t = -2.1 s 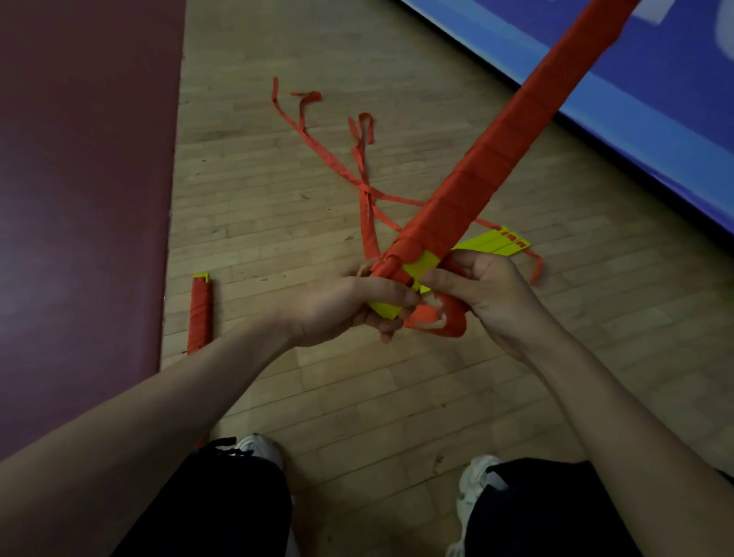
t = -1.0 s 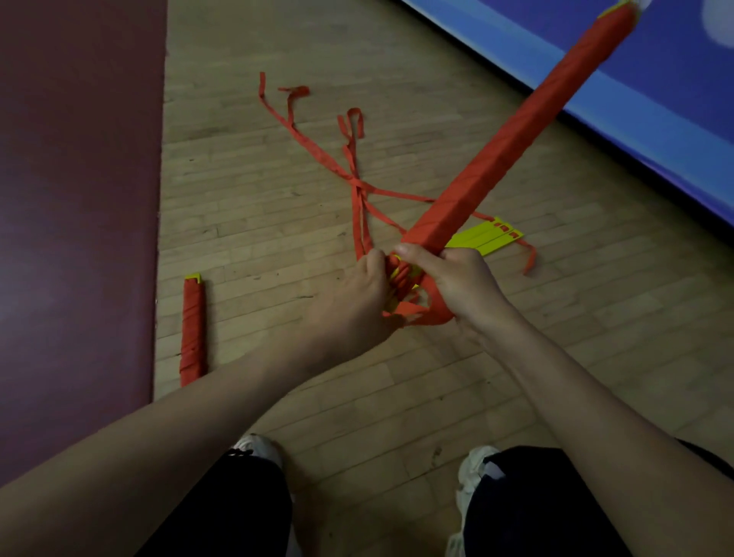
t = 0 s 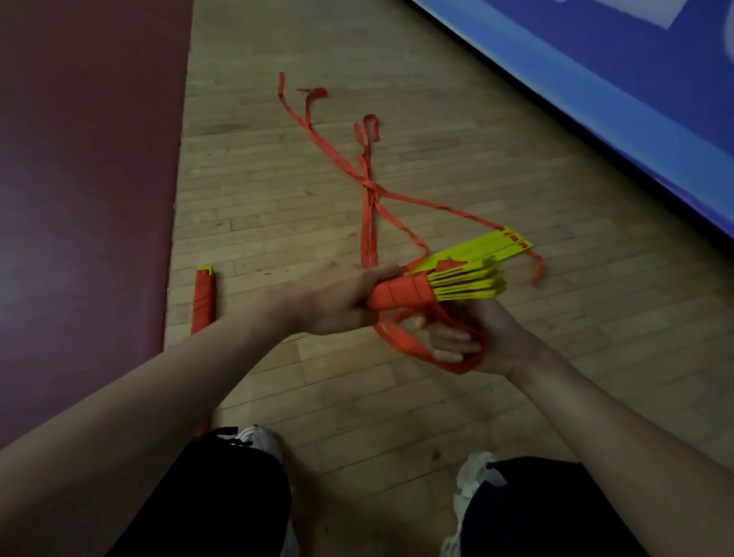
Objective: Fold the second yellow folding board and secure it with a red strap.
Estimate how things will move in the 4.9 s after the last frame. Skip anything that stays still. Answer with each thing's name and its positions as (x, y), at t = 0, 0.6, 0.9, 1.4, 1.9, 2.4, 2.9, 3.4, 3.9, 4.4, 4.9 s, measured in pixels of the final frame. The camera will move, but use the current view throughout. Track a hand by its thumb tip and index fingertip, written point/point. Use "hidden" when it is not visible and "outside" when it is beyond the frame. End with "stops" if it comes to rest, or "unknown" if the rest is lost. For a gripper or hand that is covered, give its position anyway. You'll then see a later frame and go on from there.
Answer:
yellow folding board bundle wrapped in red: (384, 294) (292, 313) (293, 316) (308, 321) (336, 305) (338, 328) (312, 313) (315, 315) (332, 303) (345, 324) (367, 303)
long red strap: (442, 358) (422, 336) (418, 321) (434, 320) (452, 331) (454, 346) (448, 339) (452, 326) (452, 331) (456, 336) (463, 324)
left hand: (383, 313)/(403, 277) (376, 291)/(410, 225) (368, 296)/(403, 228) (390, 295)/(406, 236) (413, 281)/(419, 281) (436, 303)/(428, 306) (423, 291)/(417, 250) (397, 280)/(392, 265) (403, 266)/(412, 271) (433, 291)/(426, 303) (418, 301)/(435, 252)
right hand: (429, 287)/(406, 325) (423, 280)/(417, 294) (425, 286)/(415, 287) (422, 273)/(421, 281) (439, 267)/(456, 267) (445, 270)/(463, 297) (451, 253)/(462, 281) (437, 282)/(434, 291) (443, 272)/(453, 266) (463, 257)/(480, 292) (473, 244)/(499, 273)

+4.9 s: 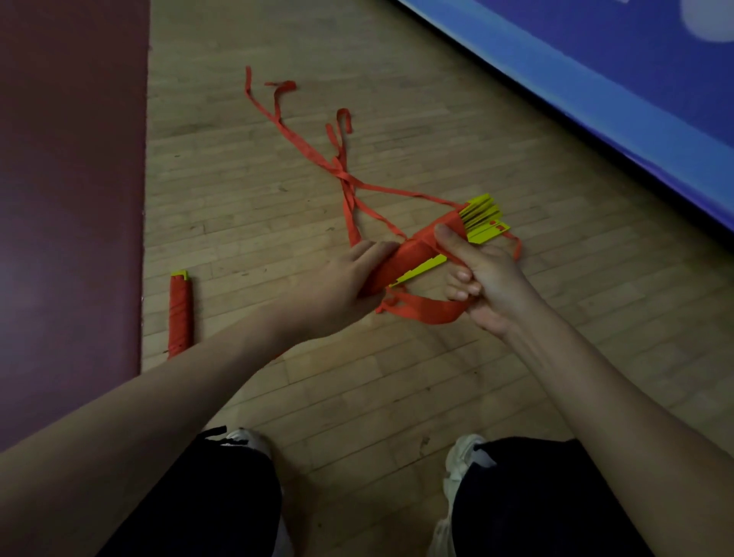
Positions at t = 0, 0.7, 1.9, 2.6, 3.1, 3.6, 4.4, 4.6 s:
yellow folding board bundle wrapped in red: (333, 296) (322, 301) (365, 307) (399, 340) (423, 322) (415, 298) (430, 301) (456, 291)
long red strap: (430, 310) (432, 312) (432, 285) (314, 299) (293, 282) (303, 274) (306, 268) (315, 269)
left hand: (385, 290)/(399, 239) (367, 283)/(388, 225) (426, 255)/(424, 202) (303, 282)/(315, 231) (324, 268)/(329, 257) (310, 191)/(311, 224) (315, 187)/(327, 231) (329, 242)/(342, 241)
right hand: (435, 229)/(461, 256) (421, 254)/(416, 267) (473, 185)/(452, 191) (322, 228)/(295, 249) (341, 217)/(321, 238) (338, 216)/(347, 219) (376, 290)/(384, 274) (395, 293)/(402, 278)

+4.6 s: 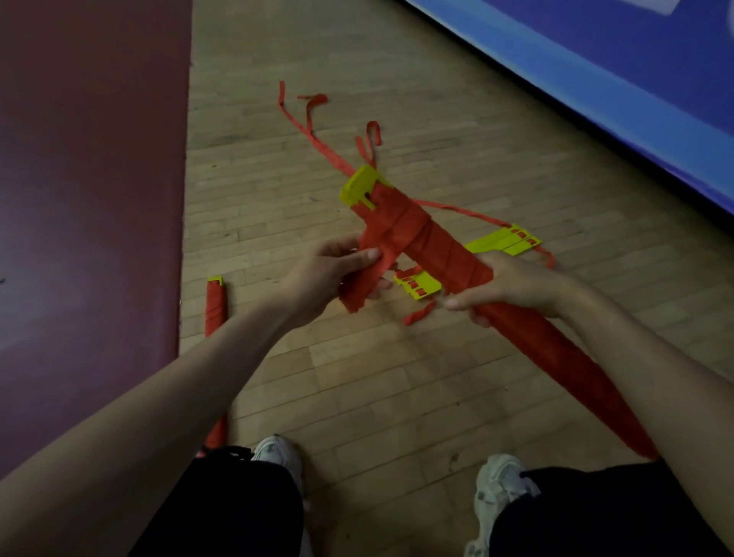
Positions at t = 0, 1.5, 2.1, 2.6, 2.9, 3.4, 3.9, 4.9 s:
yellow folding board bundle wrapped in red: (505, 310) (529, 319) (521, 294) (516, 304) (511, 311) (517, 303) (533, 308) (506, 309)
long red strap: (362, 283) (389, 306) (407, 295) (380, 299) (393, 293) (386, 289) (398, 309) (386, 299)
left hand: (377, 257)/(389, 256) (402, 291)/(408, 282) (405, 275)/(420, 272) (390, 242)/(399, 254) (408, 240)/(414, 256) (403, 292)/(404, 280) (421, 295)/(430, 297) (394, 245)/(410, 269)
right hand: (442, 309)/(448, 295) (461, 294)/(462, 290) (436, 273)/(447, 232) (425, 298)/(419, 230) (443, 312)/(459, 302) (457, 288)/(466, 288) (442, 297)/(459, 285) (421, 309)/(419, 255)

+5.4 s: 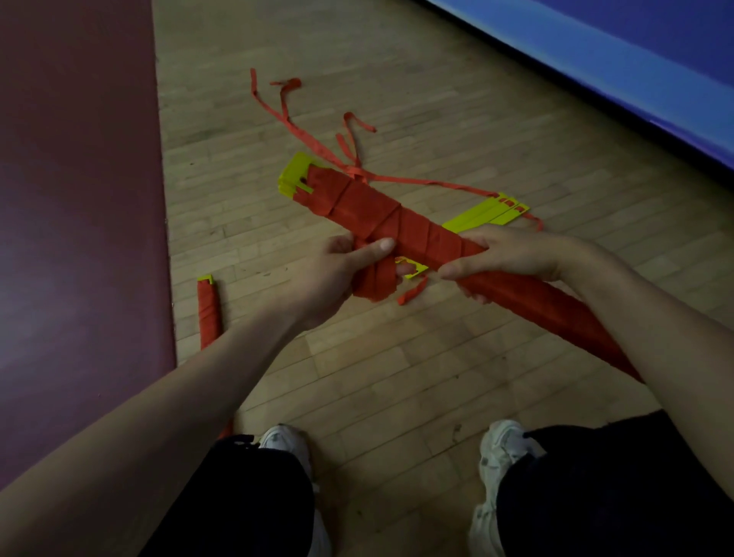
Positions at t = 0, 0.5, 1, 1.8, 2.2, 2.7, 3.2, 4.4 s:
yellow folding board bundle wrapped in red: (487, 273) (524, 257) (489, 273) (462, 284) (477, 270) (486, 261) (481, 285) (465, 286)
long red strap: (374, 278) (383, 297) (387, 303) (374, 290) (382, 283) (387, 292) (384, 303) (381, 291)
left hand: (389, 245)/(400, 252) (407, 269)/(416, 282) (403, 276)/(417, 281) (374, 238)/(397, 264) (404, 249)/(417, 265) (410, 273)/(417, 291) (397, 277)/(413, 286) (382, 250)/(404, 255)
right hand: (439, 277)/(443, 273) (444, 274)/(456, 261) (421, 281)/(429, 240) (424, 303)/(430, 294) (448, 280)/(456, 284) (446, 280)/(458, 271) (420, 294)/(429, 266) (440, 307)/(445, 309)

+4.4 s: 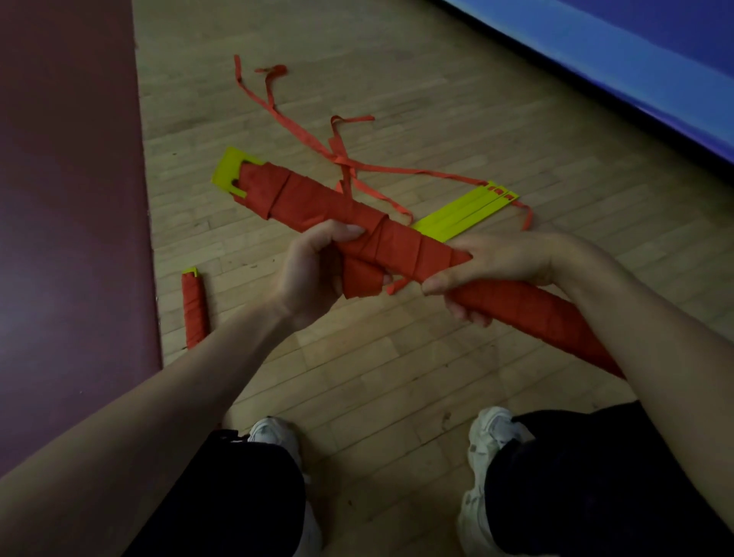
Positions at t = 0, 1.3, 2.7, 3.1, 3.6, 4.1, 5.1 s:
yellow folding board bundle wrapped in red: (447, 270) (453, 246) (448, 251) (453, 249) (475, 228) (437, 232) (446, 241)
long red strap: (362, 277) (363, 286) (366, 280) (374, 277) (385, 268) (378, 278) (379, 277)
left hand: (363, 234)/(385, 240) (394, 264)/(390, 266) (372, 216)/(385, 239) (386, 219)/(400, 243) (405, 255)/(415, 267) (393, 237)/(405, 246) (389, 212)/(406, 251)
right hand: (421, 292)/(428, 294) (410, 265)/(415, 231) (425, 266)/(402, 198) (444, 275)/(442, 287) (443, 242)/(459, 246) (418, 245)/(435, 211) (457, 273)/(455, 283)

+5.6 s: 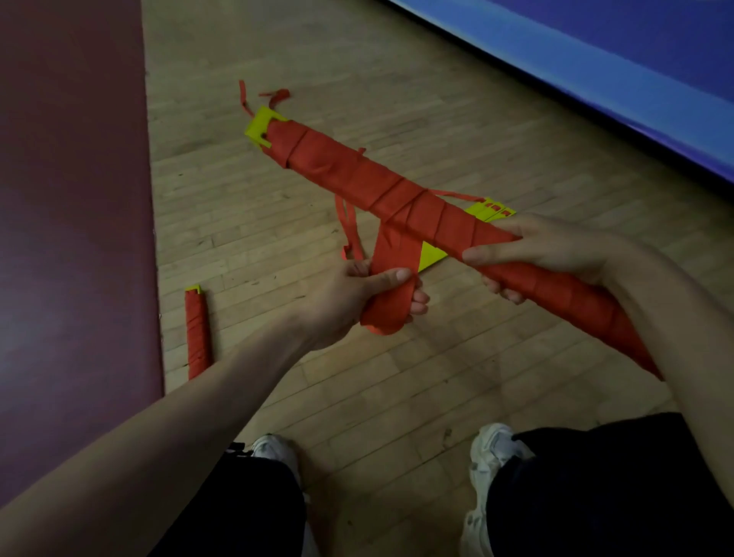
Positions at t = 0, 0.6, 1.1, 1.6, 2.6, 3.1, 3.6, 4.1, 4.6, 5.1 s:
yellow folding board bundle wrapped in red: (459, 233) (427, 252) (410, 255) (404, 247) (377, 250) (375, 255) (383, 244) (407, 217) (385, 236) (346, 227)
long red strap: (390, 289) (384, 303) (369, 295) (368, 288) (368, 302) (358, 295) (362, 285) (364, 279) (364, 304) (366, 293)
left hand: (408, 275)/(419, 287) (395, 267)/(411, 272) (378, 239)/(394, 257) (378, 238)/(401, 262) (379, 277)/(383, 270) (376, 245)/(380, 259) (375, 241)/(393, 249) (384, 260)/(394, 278) (381, 260)/(393, 277) (381, 223)/(389, 245)
right hand: (461, 259)/(473, 266) (422, 271)/(420, 222) (411, 293)/(400, 220) (438, 298)/(445, 300) (424, 273)/(408, 230) (403, 298)/(407, 252) (431, 291)/(435, 302) (423, 260)/(431, 259) (404, 270)/(413, 233) (444, 258)/(406, 206)

